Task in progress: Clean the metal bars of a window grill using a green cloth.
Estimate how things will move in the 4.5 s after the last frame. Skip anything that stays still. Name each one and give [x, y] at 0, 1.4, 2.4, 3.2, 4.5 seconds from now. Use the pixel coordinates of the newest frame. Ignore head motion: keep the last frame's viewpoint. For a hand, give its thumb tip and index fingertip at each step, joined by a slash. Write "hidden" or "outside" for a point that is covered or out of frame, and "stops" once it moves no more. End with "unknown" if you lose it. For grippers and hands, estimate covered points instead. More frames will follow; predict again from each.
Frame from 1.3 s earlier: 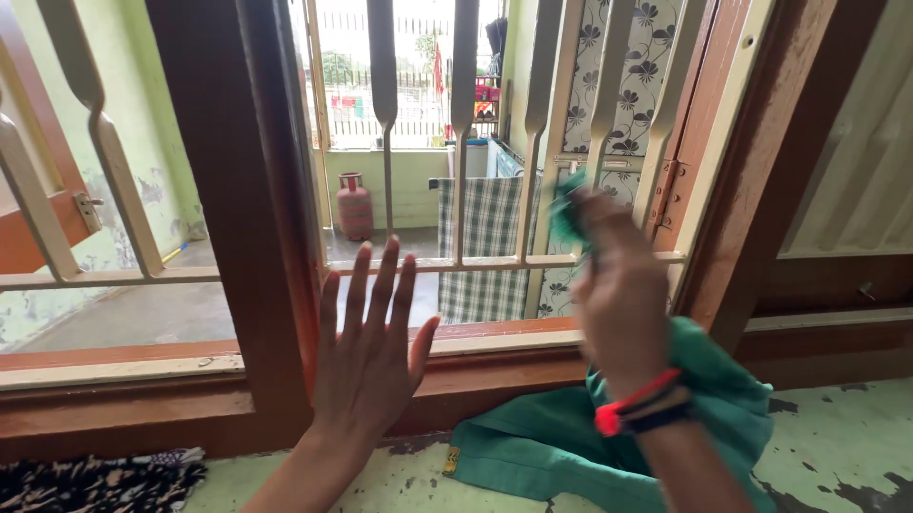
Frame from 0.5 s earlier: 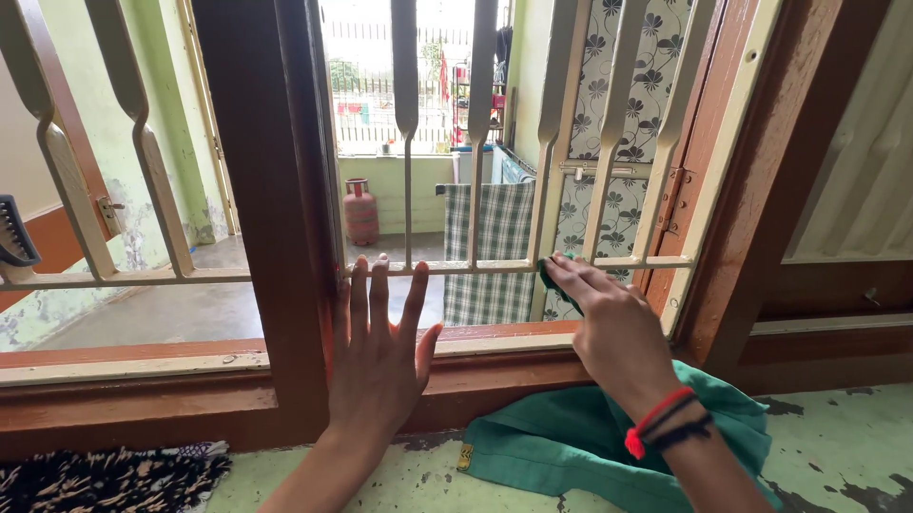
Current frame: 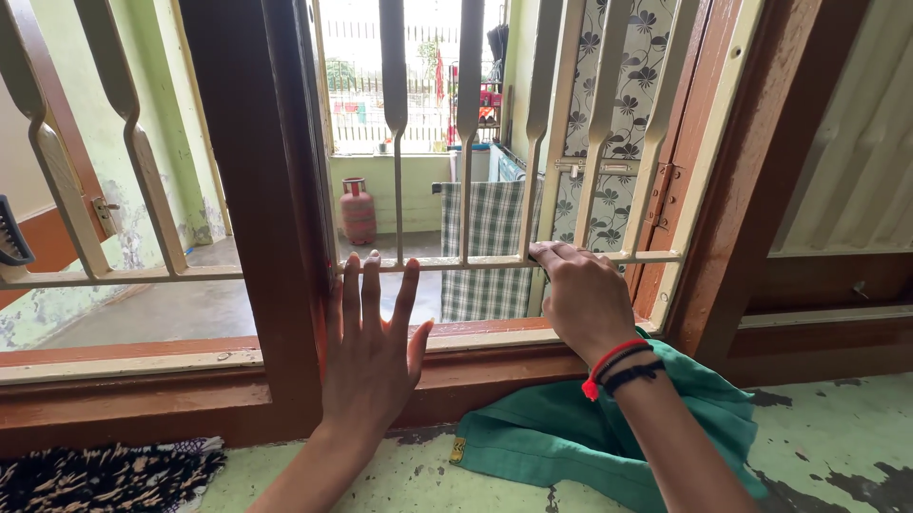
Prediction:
large green cloth: [592, 432] [538, 384] [539, 406] [541, 411] [514, 411]
left hand: [430, 325]/[409, 264] [501, 263]/[495, 246] [489, 296]/[495, 261] [500, 267]/[491, 245] [436, 277]/[430, 240]
right hand: [561, 282]/[537, 248] [573, 397]/[585, 354] [580, 389]/[575, 350] [595, 383]/[574, 349] [531, 376]/[534, 355]

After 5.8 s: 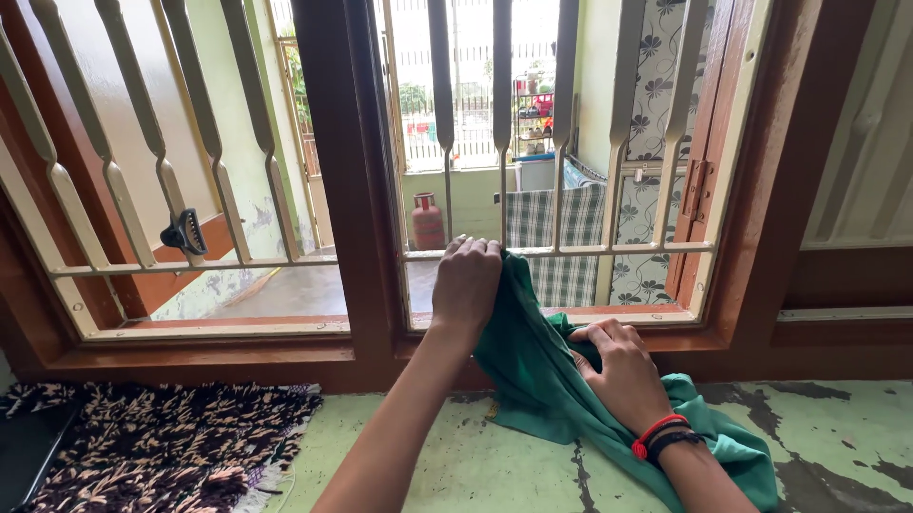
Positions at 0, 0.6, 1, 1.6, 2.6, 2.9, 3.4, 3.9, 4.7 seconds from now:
large green cloth: [556, 382] [547, 392] [543, 393] [545, 384] [548, 389] [550, 403] [596, 417] [564, 416] [640, 436]
left hand: [491, 256]/[492, 248] [416, 260]/[417, 233] [451, 293]/[442, 238] [451, 260]/[447, 240] [456, 253]/[448, 238] [453, 296]/[447, 276] [470, 357]/[473, 298] [455, 370]/[458, 320] [662, 361]/[647, 319]
right hand: [572, 356]/[576, 339] [544, 336]/[552, 321] [571, 355]/[574, 343] [574, 360]/[576, 347] [570, 363]/[572, 347] [579, 369]/[576, 352] [708, 382]/[696, 388] [571, 359]/[573, 347] [669, 424]/[675, 403]

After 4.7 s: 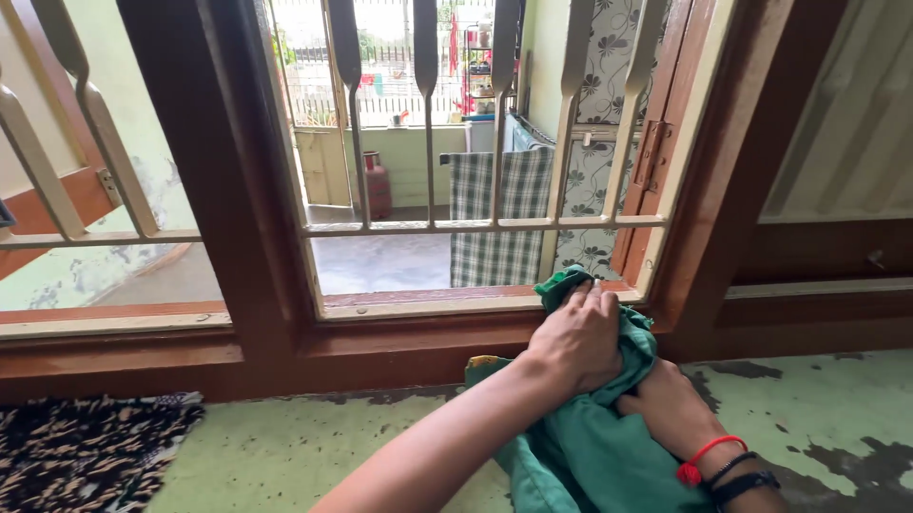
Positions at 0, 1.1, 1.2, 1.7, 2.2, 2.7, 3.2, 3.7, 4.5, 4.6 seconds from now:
large green cloth: [588, 420] [627, 430] [620, 429] [554, 433] [620, 447] [622, 446] [556, 436] [610, 446] [625, 460] [630, 457]
left hand: [614, 341]/[600, 295] [655, 339]/[657, 300] [632, 337]/[630, 302] [412, 355]/[400, 303] [599, 320]/[586, 279] [620, 335]/[617, 291] [406, 338]/[382, 294] [599, 329]/[588, 286] [614, 352]/[616, 322] [581, 353]/[574, 322]
right hand: [618, 404]/[625, 382] [662, 380]/[669, 359] [660, 380]/[670, 364] [624, 364]/[629, 357] [631, 370]/[634, 358] [655, 381]/[648, 351] [628, 378]/[638, 374] [639, 382]/[650, 375] [657, 385]/[676, 363] [655, 382]/[677, 372]

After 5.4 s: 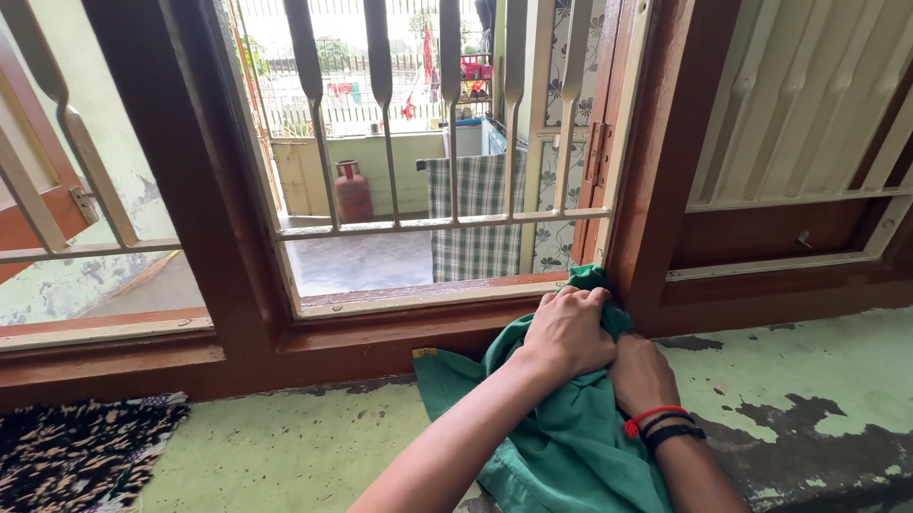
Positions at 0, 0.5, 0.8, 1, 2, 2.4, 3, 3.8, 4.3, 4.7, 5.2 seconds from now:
large green cloth: [571, 425] [557, 420] [556, 406] [557, 409] [551, 417] [555, 418] [560, 416] [523, 417] [529, 416] [527, 420] [491, 406]
left hand: [601, 332]/[600, 302] [578, 351]/[568, 309] [603, 344]/[600, 295] [609, 345]/[610, 296] [601, 359]/[604, 305] [604, 370]/[608, 315] [602, 361]/[615, 305] [492, 363]/[477, 321] [506, 352]/[498, 325] [488, 359]/[483, 319] [384, 365]/[354, 330]
right hand: [621, 355]/[620, 353] [593, 364]/[601, 343] [599, 358]/[610, 355] [597, 364]/[612, 354] [611, 355]/[609, 347] [602, 359]/[612, 353] [610, 359]/[615, 352] [556, 363]/[569, 354] [550, 361]/[565, 359] [552, 362]/[563, 356] [556, 362]/[566, 344]

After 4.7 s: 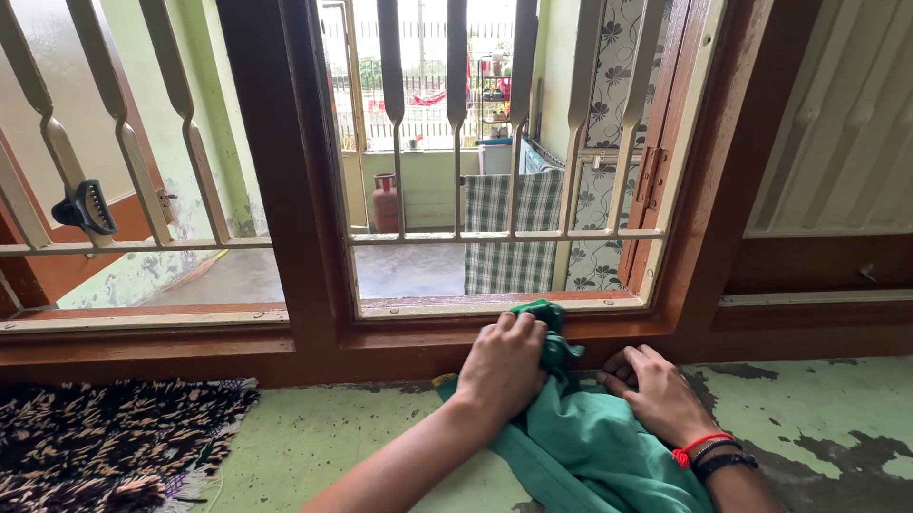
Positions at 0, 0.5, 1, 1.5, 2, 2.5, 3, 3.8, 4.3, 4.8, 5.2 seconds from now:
large green cloth: [578, 435] [543, 418] [531, 418] [567, 427] [560, 424] [535, 414] [534, 413] [539, 409] [544, 412] stops
left hand: [539, 371]/[534, 331] [439, 370]/[411, 334] [430, 366]/[381, 327] [501, 366]/[503, 321] [475, 374]/[463, 332] [431, 376]/[366, 334] [408, 385]/[371, 332] [428, 370]/[373, 313] [425, 379]/[371, 323] [427, 374]/[376, 320] [401, 352]/[383, 328]

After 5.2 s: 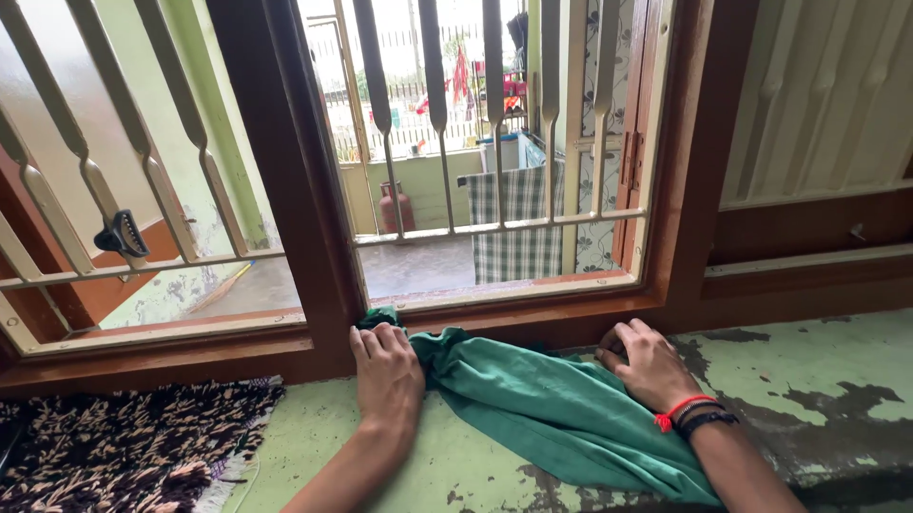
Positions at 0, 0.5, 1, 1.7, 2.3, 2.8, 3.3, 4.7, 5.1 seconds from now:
large green cloth: [545, 402] [581, 418] [605, 426] [620, 426] [597, 411] [633, 423] [651, 419] [559, 394] [553, 394]
left hand: [402, 350]/[384, 328] [500, 339]/[490, 314] [543, 351]/[542, 316] [588, 331]/[583, 312] [523, 338]/[506, 321] [603, 346]/[615, 302] [637, 335]/[645, 306] [410, 352]/[411, 303] [402, 350]/[408, 308]
right hand: [600, 355]/[611, 349] [607, 357]/[616, 352] [605, 363]/[616, 353] [620, 365]/[624, 343] [618, 362]/[626, 351] [671, 322]/[677, 323] [689, 323]/[693, 320] [575, 353]/[588, 347] [564, 357]/[582, 354]

